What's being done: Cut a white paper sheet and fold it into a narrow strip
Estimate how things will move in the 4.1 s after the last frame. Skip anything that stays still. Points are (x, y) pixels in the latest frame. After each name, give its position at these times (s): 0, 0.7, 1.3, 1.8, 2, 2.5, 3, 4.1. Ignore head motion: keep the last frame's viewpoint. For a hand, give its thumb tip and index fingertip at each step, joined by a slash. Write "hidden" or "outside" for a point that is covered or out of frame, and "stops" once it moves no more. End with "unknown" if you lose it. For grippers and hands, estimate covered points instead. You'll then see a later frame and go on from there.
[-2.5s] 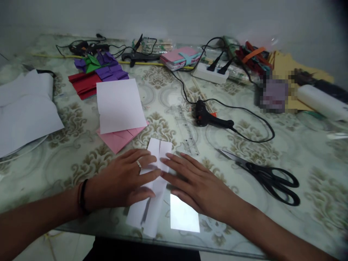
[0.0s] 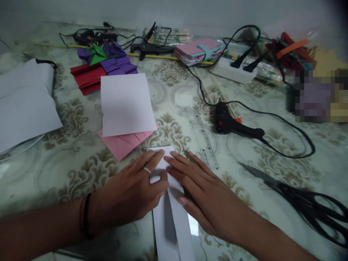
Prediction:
left hand: (160, 188)/(163, 177) (164, 189)/(163, 183) (157, 184)/(161, 180) (168, 190)/(163, 185) (172, 194)/(164, 188) (171, 202)/(170, 183) (176, 211)/(182, 169) (179, 226)/(185, 172)
right hand: (177, 195)/(165, 173) (175, 194)/(166, 175) (186, 219)/(167, 191) (189, 238)/(169, 204) (190, 244)/(170, 213) (190, 258)/(171, 224) outside/(175, 248) (211, 249)/(185, 221)

